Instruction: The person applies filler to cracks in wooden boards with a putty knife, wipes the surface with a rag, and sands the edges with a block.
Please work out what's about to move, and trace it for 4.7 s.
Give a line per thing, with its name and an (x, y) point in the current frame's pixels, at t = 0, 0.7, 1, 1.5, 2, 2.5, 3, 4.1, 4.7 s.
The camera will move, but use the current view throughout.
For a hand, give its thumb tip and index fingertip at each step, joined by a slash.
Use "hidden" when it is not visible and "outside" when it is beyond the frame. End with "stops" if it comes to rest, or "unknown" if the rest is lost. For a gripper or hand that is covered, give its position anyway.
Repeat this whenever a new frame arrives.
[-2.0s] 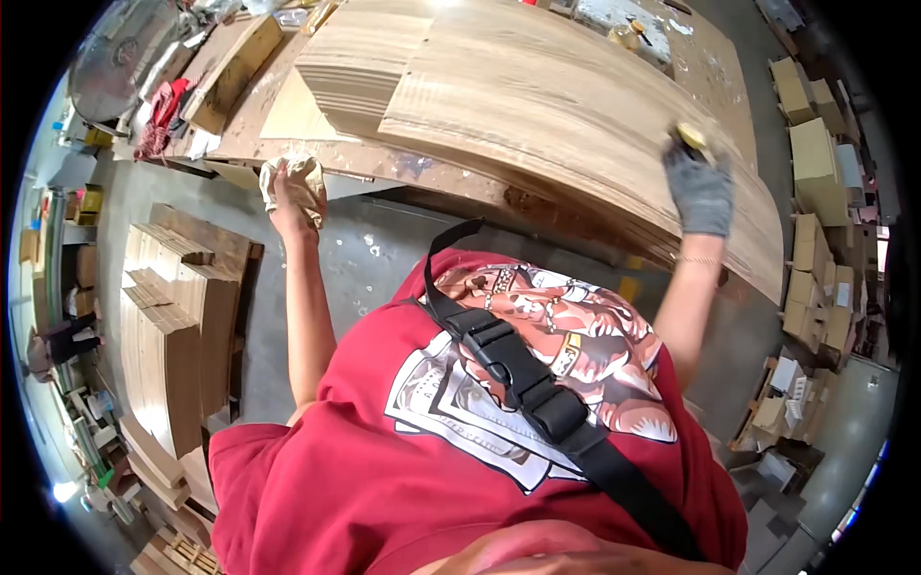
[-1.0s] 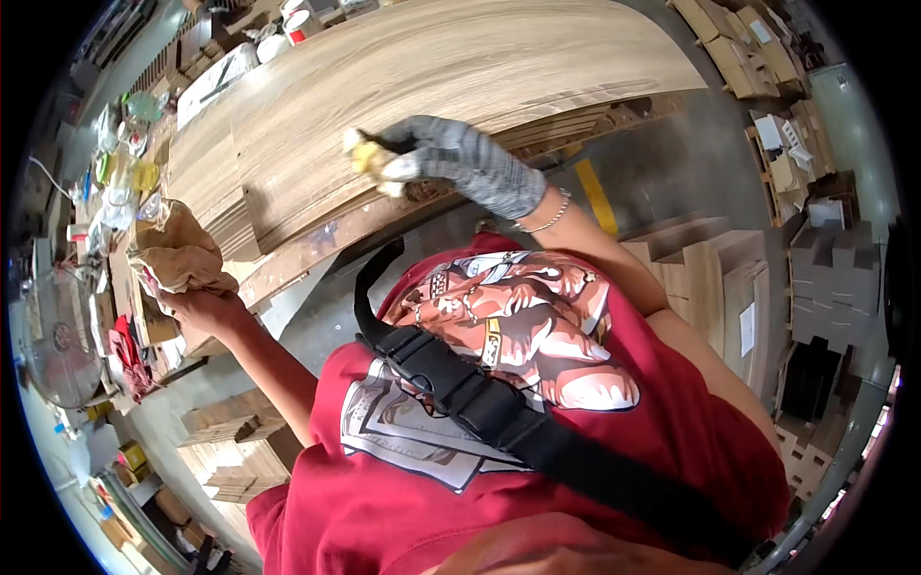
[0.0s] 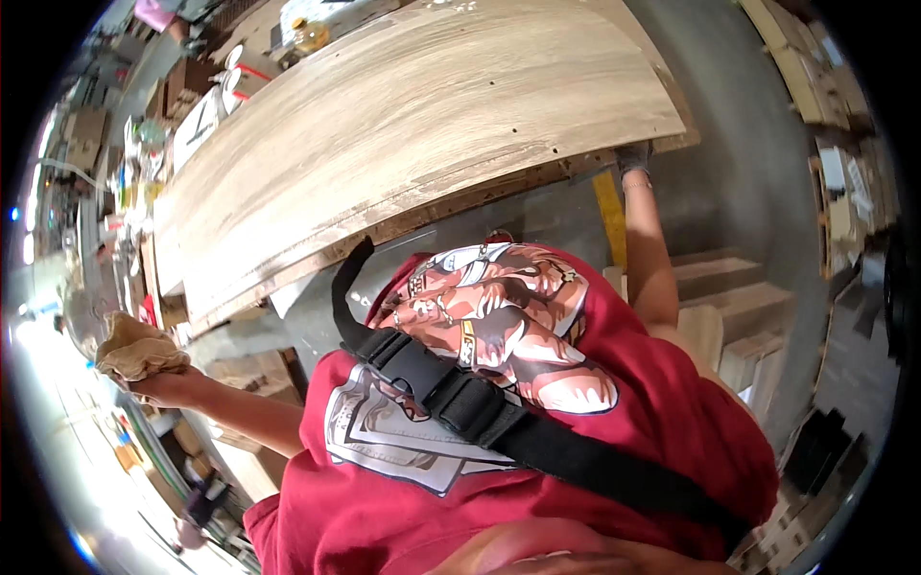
large crumpled cream rag: (140, 349) (210, 367) (231, 326) (201, 254) (178, 156) (228, 165) (169, 146) outside (156, 172)
long curved wooden board: (410, 126) (410, 126) (384, 131) (350, 149) (357, 26) (388, 6) (456, 42) (627, 81) (541, 19)
left hand: (117, 377)/(109, 347) (197, 383)/(196, 368) (217, 329)/(213, 324) (229, 265)/(198, 247) (159, 138)/(161, 143) (210, 150)/(210, 153) (149, 128)/(154, 125) outside (127, 170)/(132, 155)
right hand: (639, 107)/(635, 93) (594, 119)/(583, 106) (708, 114)/(686, 79) (742, 129)/(734, 139) unknown

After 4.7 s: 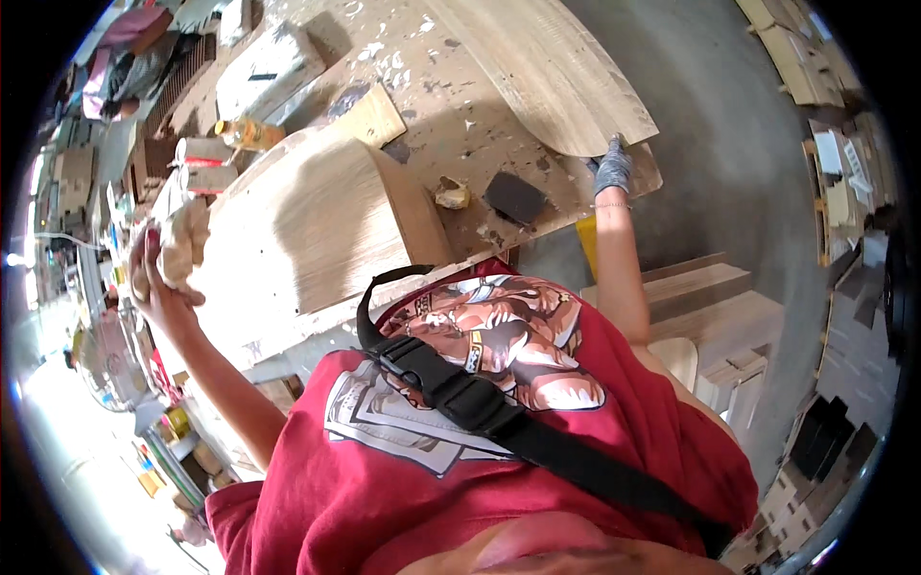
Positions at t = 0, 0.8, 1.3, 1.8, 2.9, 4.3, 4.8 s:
large crumpled cream rag: (180, 244) (189, 340) (193, 323) (178, 340) (248, 213) (253, 216) (253, 218)
long curved wooden board: (535, 60) (321, 119) stops
dark gray sanding block: (514, 198) (514, 198) (582, 138) (619, 68) (353, 205) (374, 167) (462, 118)
left hand: (149, 247)/(150, 230) (180, 350)/(175, 345) (182, 344)/(180, 336) (170, 361)/(166, 353) (254, 218)/(238, 197) (257, 229)/(240, 203) (256, 232)/(241, 206)
right hand: (615, 133)/(604, 135) (505, 107)/(502, 95) (592, 129)/(607, 111) (619, 60)/(627, 52) (419, 161)/(461, 86) (451, 142)/(463, 77) (520, 108)/(538, 49)

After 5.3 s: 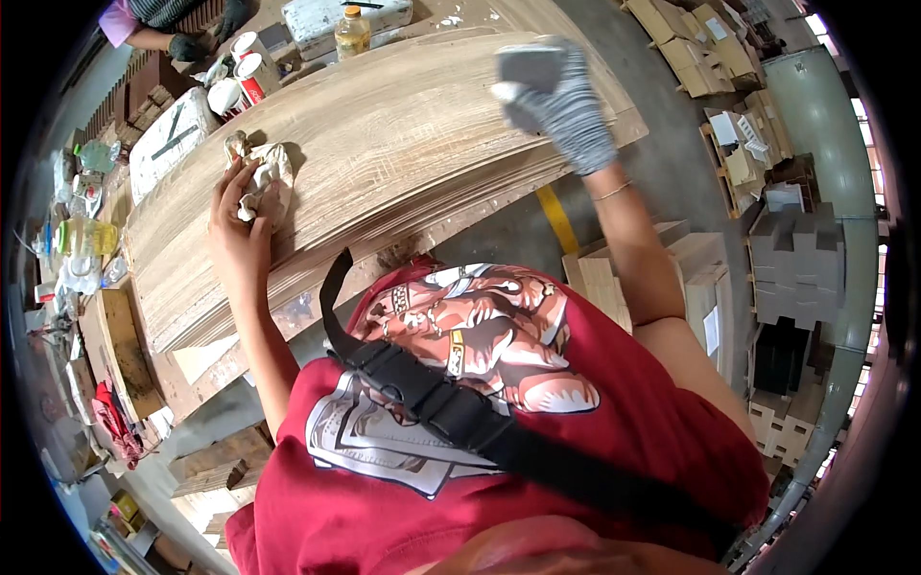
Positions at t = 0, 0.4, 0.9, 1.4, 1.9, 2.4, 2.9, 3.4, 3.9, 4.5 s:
dark gray sanding block: (528, 75) (522, 101) (494, 97) (500, 86) (540, 92) (508, 88) (523, 116) (503, 129) (540, 121) (535, 119)
right hand: (506, 91)/(542, 47) (502, 108)/(532, 63) (480, 115)/(509, 66) (485, 111)/(515, 64) (525, 84)/(551, 59) (506, 78)/(512, 57) (522, 124)/(531, 74) (495, 139)/(516, 106) (537, 129)/(554, 98) (532, 125)/(550, 98)

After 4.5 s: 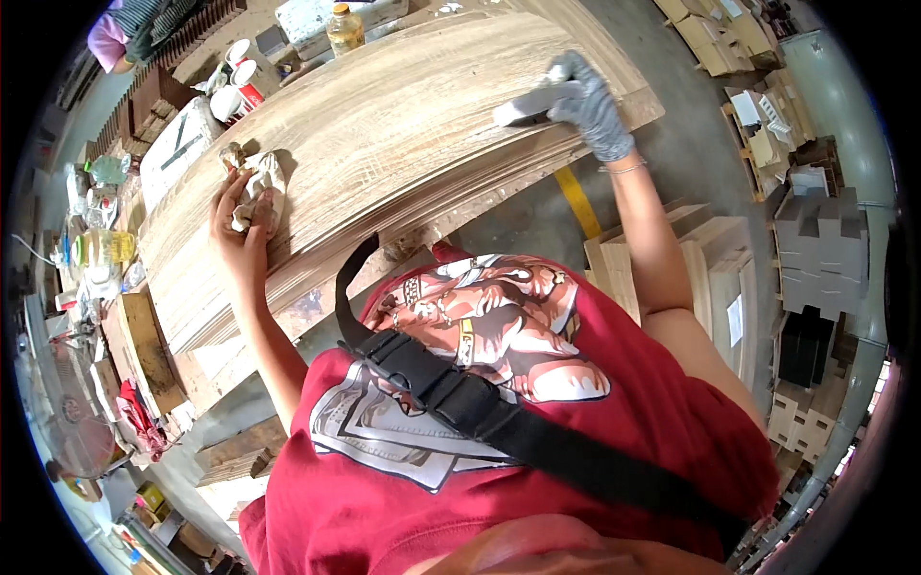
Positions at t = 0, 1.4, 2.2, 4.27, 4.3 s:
large crumpled cream rag: (260, 188) (359, 174) (144, 340) (156, 335) (156, 347)
small yellowish rag: hidden hidden (566, 50) (578, 51) (547, 55)
long curved wooden board: (360, 135) (360, 135) (360, 135) (265, 203) (254, 211)
dark gray sanding block: (535, 103) (584, 113) (626, 126) stops
left hand: (262, 196)/(248, 173) (356, 210)/(358, 186) (141, 343)/(138, 340) (159, 346)/(151, 341) (157, 353)/(149, 348)
right hand: (535, 109)/(551, 80) (521, 132)/(527, 110) (584, 46)/(570, 40) (591, 74)/(573, 59) (571, 87)/(548, 72)

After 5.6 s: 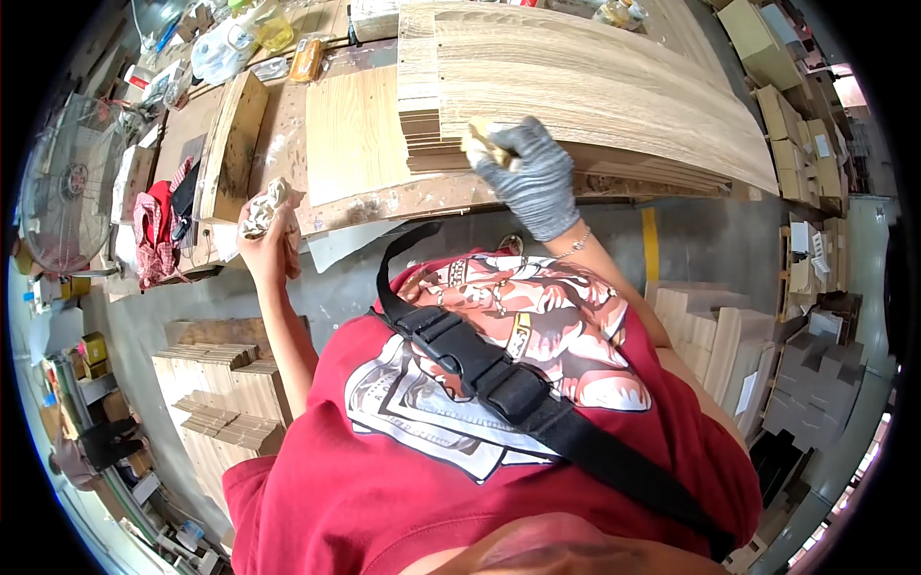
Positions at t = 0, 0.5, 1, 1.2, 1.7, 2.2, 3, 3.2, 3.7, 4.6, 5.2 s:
large crumpled cream rag: (268, 211) (277, 196) (291, 159) (295, 148) (451, 41) (454, 56) (407, 66) (407, 68) (465, 62) (307, 189) (414, 186)
small yellowish rag: (484, 142) (580, 150) (648, 157) (626, 148) (658, 154) (680, 156) (741, 184) (709, 169) (614, 137) (436, 122) (346, 149)
left hand: (284, 204)/(271, 195) (281, 196)/(276, 176) (296, 168)/(291, 142) (296, 150)/(287, 129) (455, 55)/(454, 17) (462, 71)/(452, 46) (418, 79)/(408, 56) (415, 78)/(410, 55) (478, 76)/(462, 51) (312, 194)/(308, 185) (398, 159)/(409, 158)
right hand: (473, 155)/(488, 140) (573, 159)/(588, 150) (639, 155)/(648, 154) (617, 152)/(631, 148) (648, 158)/(659, 152) (674, 157)/(684, 157) (741, 179)/(743, 184) (710, 168)/(714, 171) (601, 138)/(611, 144) (435, 137)/(455, 117) (351, 151)/(352, 134)

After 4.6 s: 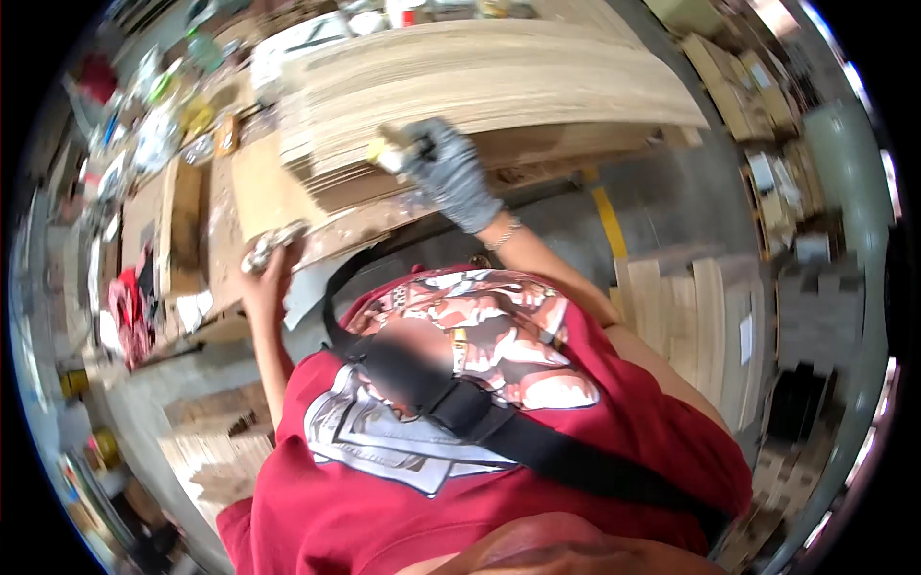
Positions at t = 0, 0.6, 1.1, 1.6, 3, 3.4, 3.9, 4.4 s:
large crumpled cream rag: (273, 246) (378, 220) (382, 243) (285, 258) (363, 254) (365, 253) (379, 251) (379, 250)
small yellowish rag: (387, 149) (305, 197) (312, 222) (332, 119) (312, 188) (313, 114) (321, 100) (325, 191)
long curved wooden board: (497, 83) (497, 83) (448, 110) (415, 147) (452, 147) (431, 157) (431, 149) (451, 134)
left hand: (280, 250)/(274, 243) (357, 196)/(367, 194) (354, 214)/(366, 213) (267, 257)/(269, 246) (343, 229)/(353, 238) (345, 232)/(356, 240) (358, 236)/(365, 241) (359, 234)/(366, 241)
right hand: (390, 165)/(404, 141) (310, 197)/(307, 181) (316, 224)/(316, 213) (333, 101)/(331, 108) (313, 201)/(315, 184) (306, 120)/(317, 111) (314, 97)/(317, 93) (312, 190)/(322, 185)

